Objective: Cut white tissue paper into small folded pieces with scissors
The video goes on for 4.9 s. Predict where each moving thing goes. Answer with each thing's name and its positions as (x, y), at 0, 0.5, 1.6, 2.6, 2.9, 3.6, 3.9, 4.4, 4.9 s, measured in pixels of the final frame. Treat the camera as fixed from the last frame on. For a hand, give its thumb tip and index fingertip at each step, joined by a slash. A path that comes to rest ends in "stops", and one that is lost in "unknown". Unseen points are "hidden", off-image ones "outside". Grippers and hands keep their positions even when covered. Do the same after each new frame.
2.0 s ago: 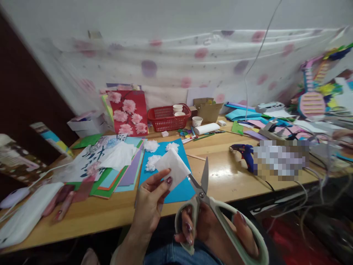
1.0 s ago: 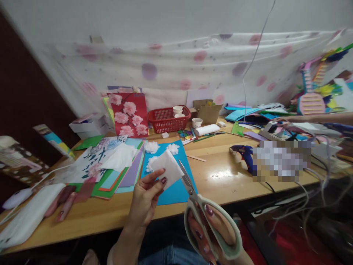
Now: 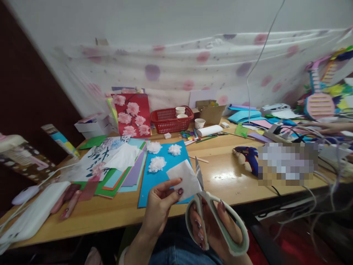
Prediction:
scissors with pale green handles: (202, 194) (203, 186) (221, 174) stops
small folded white tissue: (184, 180) (181, 178) (200, 197) (197, 205) (192, 199) (185, 190) (183, 189) (182, 188) (189, 189)
left hand: (184, 190)/(179, 180) (180, 187)/(175, 178) (197, 205)/(198, 198) (194, 200)/(187, 182) (186, 188)/(185, 180) (166, 173)/(181, 171) (171, 176)/(181, 170) (178, 179)/(180, 169) (183, 178)/(190, 170)
right hand: (216, 199)/(196, 216) (204, 190)/(202, 203) (199, 199)/(192, 190) (203, 202)/(193, 196) (199, 197)/(189, 189) (198, 196)/(189, 190) (193, 200)/(183, 191) (192, 201)/(181, 192) (198, 201)/(187, 192)

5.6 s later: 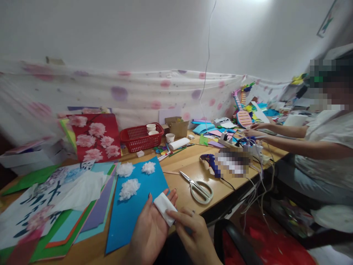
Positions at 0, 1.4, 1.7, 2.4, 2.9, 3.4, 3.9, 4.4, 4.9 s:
scissors with pale green handles: (192, 184) (192, 184) (192, 184) (192, 184) (192, 184) (190, 182) (179, 212) (174, 207) (174, 208)
small folded white tissue: (165, 208) (172, 211) (185, 225) (179, 223) (178, 220) (152, 194) (148, 188) (151, 188) (150, 188)
left hand: (155, 193)/(167, 187) (170, 212)/(172, 216) (180, 228)/(183, 230) (177, 221)/(178, 233) (180, 220)/(179, 231) (151, 199)/(152, 197) (150, 193)/(150, 192) (152, 190)/(152, 191) (153, 191)/(152, 191)
right hand: (178, 220)/(165, 214) (190, 211)/(184, 193) (190, 212)/(185, 215) (184, 207)/(185, 225) (182, 203)/(182, 216) (198, 186)/(198, 190) (199, 211)/(169, 244) (189, 203)/(167, 235) (189, 206)/(174, 230)

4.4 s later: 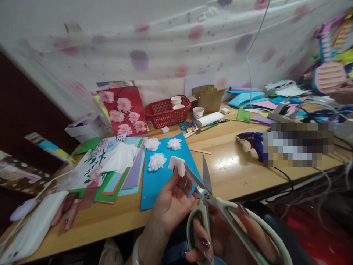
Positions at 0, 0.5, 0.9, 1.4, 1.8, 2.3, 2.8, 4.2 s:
scissors with pale green handles: (208, 198) (210, 199) (209, 198) (210, 198) (207, 198) (200, 195) (208, 198) (224, 167)
small folded white tissue: (177, 166) (177, 166) (177, 166) (176, 165) (185, 174) (180, 171) (192, 179) (204, 192)
left hand: (179, 168)/(179, 169) (180, 169)/(179, 170) (179, 169)/(178, 169) (176, 168)/(174, 169) (185, 176)/(185, 181) (180, 174)/(179, 175) (192, 180)/(194, 182) (203, 193)/(204, 196)
right hand: (233, 198)/(199, 225) (231, 201)/(208, 224) (233, 204)/(210, 235) (235, 198)/(205, 219) (235, 204)/(208, 226) (208, 206)/(205, 225) (220, 199)/(202, 216) (214, 189)/(208, 189)

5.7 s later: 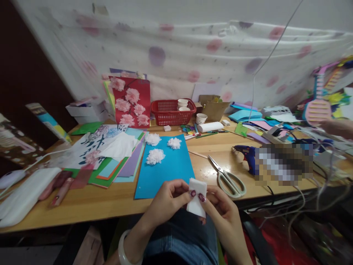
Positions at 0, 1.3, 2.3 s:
left hand: (200, 195)/(192, 197) (193, 192)/(187, 178) (201, 204)/(193, 203)
right hand: (199, 197)/(197, 192) (205, 205)/(201, 197) (205, 196)/(203, 193)

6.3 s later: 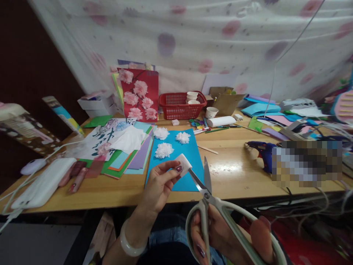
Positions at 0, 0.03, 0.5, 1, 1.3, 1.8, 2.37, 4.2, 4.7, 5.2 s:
scissors with pale green handles: (207, 197) (207, 197) (212, 192) (212, 190) (218, 180) (237, 162) (231, 158) hidden hidden (222, 153)
small folded white tissue: (183, 165) (183, 165) (196, 173) (196, 171) (198, 162) (176, 116) hidden (175, 120) stops
left hand: (181, 169)/(177, 164) (181, 169)/(177, 164) (194, 179)/(189, 175) (195, 176)/(188, 170) (194, 167)/(189, 162) (173, 109)/(173, 112) unknown
right hand: (257, 215)/(198, 221) (257, 215)/(198, 221) (261, 216)/(199, 220) (219, 211)/(200, 220) (213, 203)/(203, 208) (240, 167)/(238, 165) (237, 170)/(234, 168) unknown

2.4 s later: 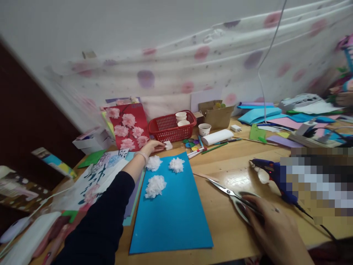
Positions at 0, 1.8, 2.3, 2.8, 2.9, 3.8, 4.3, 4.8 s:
scissors with pale green handles: (230, 193) hidden hidden (209, 197) (202, 212) stops
white tissue sheet: hidden (107, 177) (114, 176) (97, 184) (98, 181) (160, 201) (162, 203) (157, 202)

